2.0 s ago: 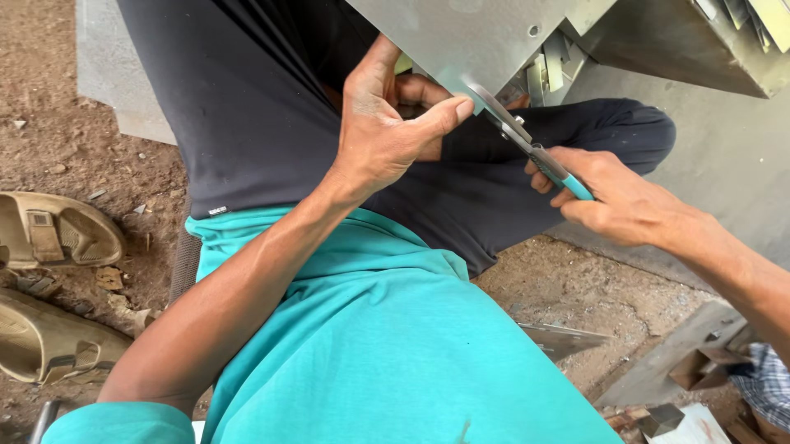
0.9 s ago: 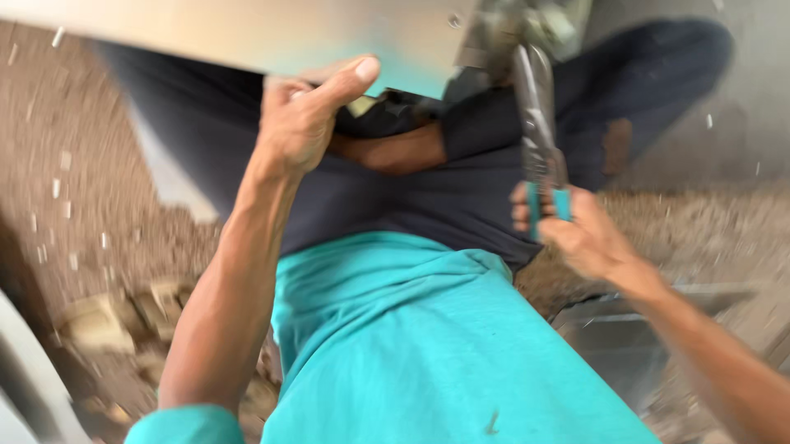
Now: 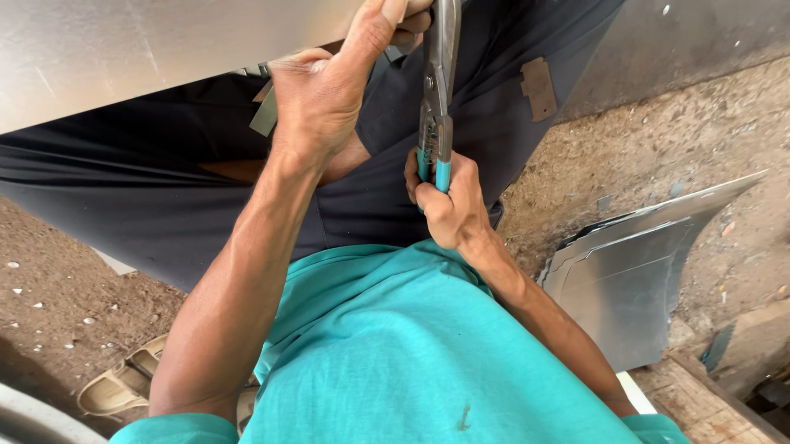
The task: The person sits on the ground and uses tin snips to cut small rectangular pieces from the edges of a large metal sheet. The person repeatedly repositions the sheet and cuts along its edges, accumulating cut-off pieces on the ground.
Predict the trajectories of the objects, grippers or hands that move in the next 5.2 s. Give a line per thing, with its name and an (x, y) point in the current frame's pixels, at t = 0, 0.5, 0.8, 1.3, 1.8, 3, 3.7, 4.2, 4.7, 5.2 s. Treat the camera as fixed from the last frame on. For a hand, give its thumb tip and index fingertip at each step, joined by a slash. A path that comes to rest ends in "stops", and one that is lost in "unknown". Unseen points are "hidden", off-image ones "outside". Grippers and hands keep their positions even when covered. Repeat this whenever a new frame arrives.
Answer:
teal-handled tin snips: (436, 105) (444, 115) (447, 100) (399, 112) (453, 88) (408, 80) (388, 137) (347, 84) (337, 86) (401, 80)
large notched metal sheet: (160, 49) (126, 56) (133, 59) (131, 14) (89, 7) outside outside outside outside outside
left hand: outside (329, 25)/(333, 17) (322, 23)/(324, 35) outside outside outside (15, 93)/(50, 93) (46, 81)/(100, 55) outside outside
right hand: (425, 192)/(416, 187) (467, 197)/(445, 170) (482, 170)/(468, 159) (387, 209)/(375, 181) (469, 173)/(453, 145) (407, 168)/(415, 144) (424, 206)/(412, 192) (400, 152)/(391, 144) (315, 202)/(308, 177) (430, 156)/(445, 134)

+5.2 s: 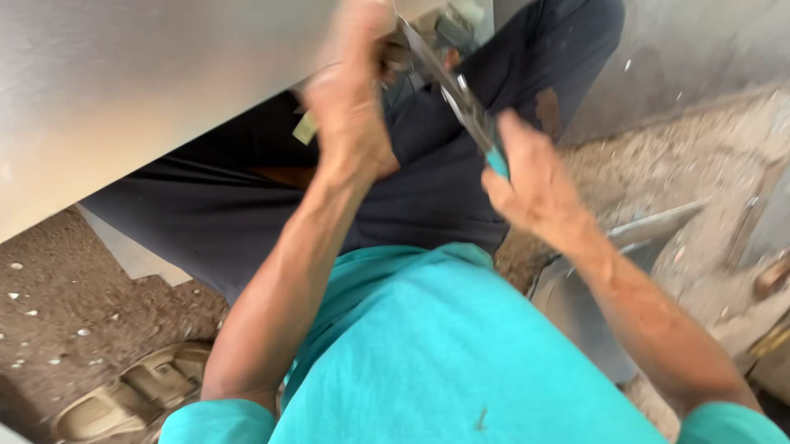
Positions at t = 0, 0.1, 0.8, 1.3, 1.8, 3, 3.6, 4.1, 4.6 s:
teal-handled tin snips: (467, 109) (469, 124) (343, 167) (179, 212) (195, 189) (404, 169) (447, 223) stops
large notched metal sheet: (148, 80) (152, 72) (42, 168) (16, 213) (15, 235) (87, 183) (77, 160) (273, 87) (248, 54)
left hand: outside/(390, 10) (421, 33)/(404, 24) (87, 175)/(64, 159) (83, 206)/(93, 187) (76, 214)/(73, 192) (261, 54)/(272, 50) (91, 281)/(83, 289) (378, 133)/(391, 174) (370, 125)/(375, 160)
right hand: (491, 169)/(503, 153) (486, 191)/(481, 183) (417, 198)/(403, 190) (344, 203)/(316, 182) (342, 160)/(336, 153) (464, 190)/(463, 153) (535, 127)/(554, 120) (495, 66)/(497, 63) (479, 137)/(462, 127)

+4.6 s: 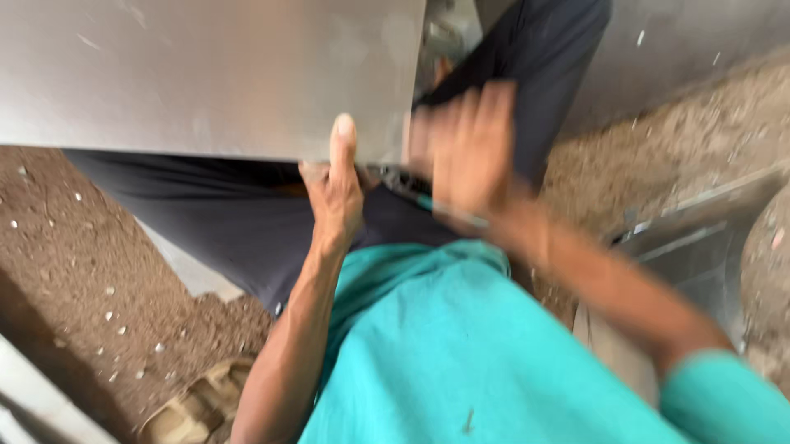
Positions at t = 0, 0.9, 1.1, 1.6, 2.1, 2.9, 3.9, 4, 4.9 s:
teal-handled tin snips: (413, 187) (413, 187) (413, 187) (440, 195) (524, 153) (517, 147) (288, 160) (289, 158) (216, 145)
large notched metal sheet: (228, 74) (224, 79) (225, 79) (294, 47) (348, 5) (367, 17) (208, 80) (209, 81) (181, 71)
left hand: (344, 120)/(359, 153) (349, 110)/(363, 144) (340, 122)/(346, 125) (346, 76)/(358, 91) (491, 39)/(490, 42) (487, 38)/(481, 42) (212, 148)/(224, 147) (213, 147)/(224, 148) (227, 158)/(237, 172)

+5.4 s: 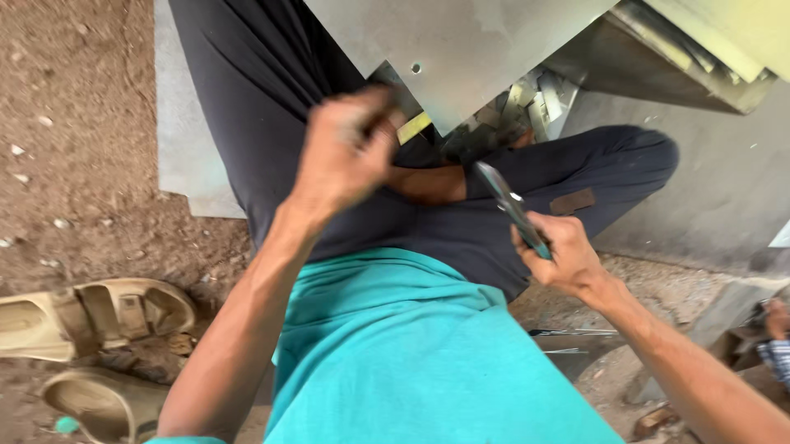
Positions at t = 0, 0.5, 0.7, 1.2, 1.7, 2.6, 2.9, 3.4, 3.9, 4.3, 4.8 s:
teal-handled tin snips: (516, 213) (471, 121) (446, 101) (445, 96) (538, 244) (565, 218) (491, 200) (486, 188) (504, 275) (538, 274) (538, 274)
large notched metal sheet: (457, 49) outside outside (358, 29) (539, 97) (577, 98) (427, 82) (437, 105) (417, 58) (414, 39) (628, 51)
left hand: (395, 110)/(390, 96) (308, 90)/(312, 54) (301, 96)/(299, 55) (276, 42)/(281, 61) (588, 173)/(579, 171) (595, 176)/(587, 174) (457, 148)/(445, 139) (437, 159)/(429, 130) (474, 136)/(461, 126) (315, 36)/outside (591, 230)/(595, 216)
right hand: (525, 241)/(516, 238) (515, 178)/(478, 151) (499, 155)/(462, 135) (513, 146)/(495, 139) (509, 292)/(494, 252) (534, 253)/(523, 246) (511, 251)/(500, 241) (512, 233)/(501, 227) (525, 306)/(539, 277) (729, 442)/(746, 428) (486, 278)/(483, 263)

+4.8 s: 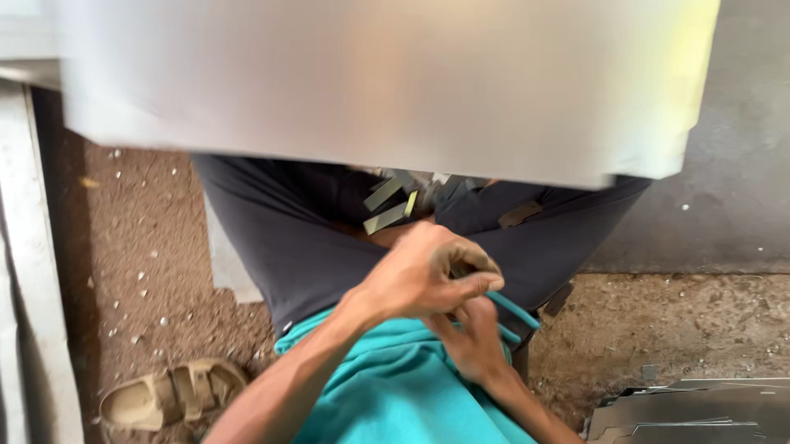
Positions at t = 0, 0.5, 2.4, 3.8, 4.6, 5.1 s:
large notched metal sheet: (389, 80) (572, 19) outside outside stops
large plain metal sheet: hidden hidden outside outside (781, 129) (500, 47)
left hand: (458, 226)/(460, 212) outside outside outside outside (350, 143)/(340, 136)
right hand: (420, 303)/(423, 290) (514, 194)/(508, 197) outside outside/(746, 431) (620, 356)/(606, 350) (662, 317)/(654, 327)

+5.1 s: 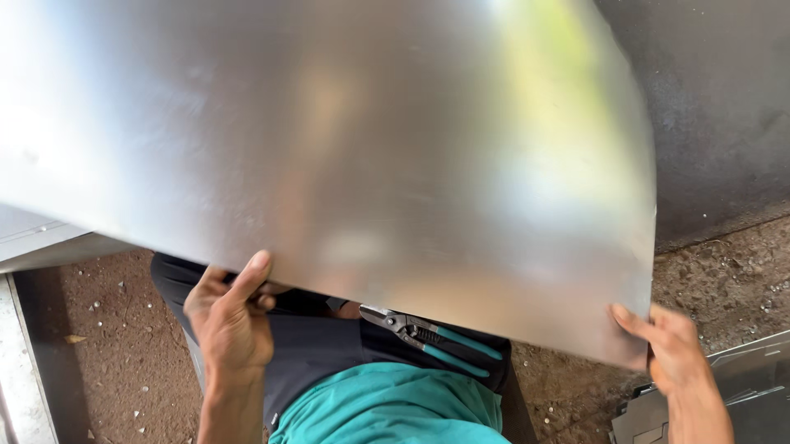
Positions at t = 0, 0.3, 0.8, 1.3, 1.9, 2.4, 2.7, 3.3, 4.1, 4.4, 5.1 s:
teal-handled tin snips: (422, 335) (422, 335) (422, 335) (422, 335) (422, 335) (422, 335) (422, 335) (422, 335) (488, 337) (440, 303) (395, 285)
large plain metal sheet: (358, 148) (335, 143) (327, 173) (327, 173) (327, 173) (327, 173) (327, 173) (327, 173) (242, 285) (197, 332) (170, 343)
small brown notched metal gauge: (453, 257) (453, 257) (453, 257) (537, 224) (542, 212) (514, 225) (492, 215) (540, 225) (496, 270) (496, 270) hidden
left hand: (260, 257)/(252, 252) (188, 251)/(185, 273) (353, 257)/(339, 222) (387, 213)/(444, 182) (396, 223)/(449, 177) (391, 237)/(449, 183) (392, 230)/(444, 177) (398, 220)/(448, 175) (236, 306)/(233, 296) (296, 345)/(287, 323) (245, 346)/(245, 325)
right hand: (619, 311)/(622, 321) (582, 217)/(593, 199) (464, 250)/(459, 240) (529, 236)/(538, 222) (539, 197)/(553, 191) (517, 240)/(524, 228) (472, 205)/(479, 197) (516, 215)/(522, 209) (514, 376)/(516, 364) (486, 344)/(463, 322) (443, 311)/(440, 308)

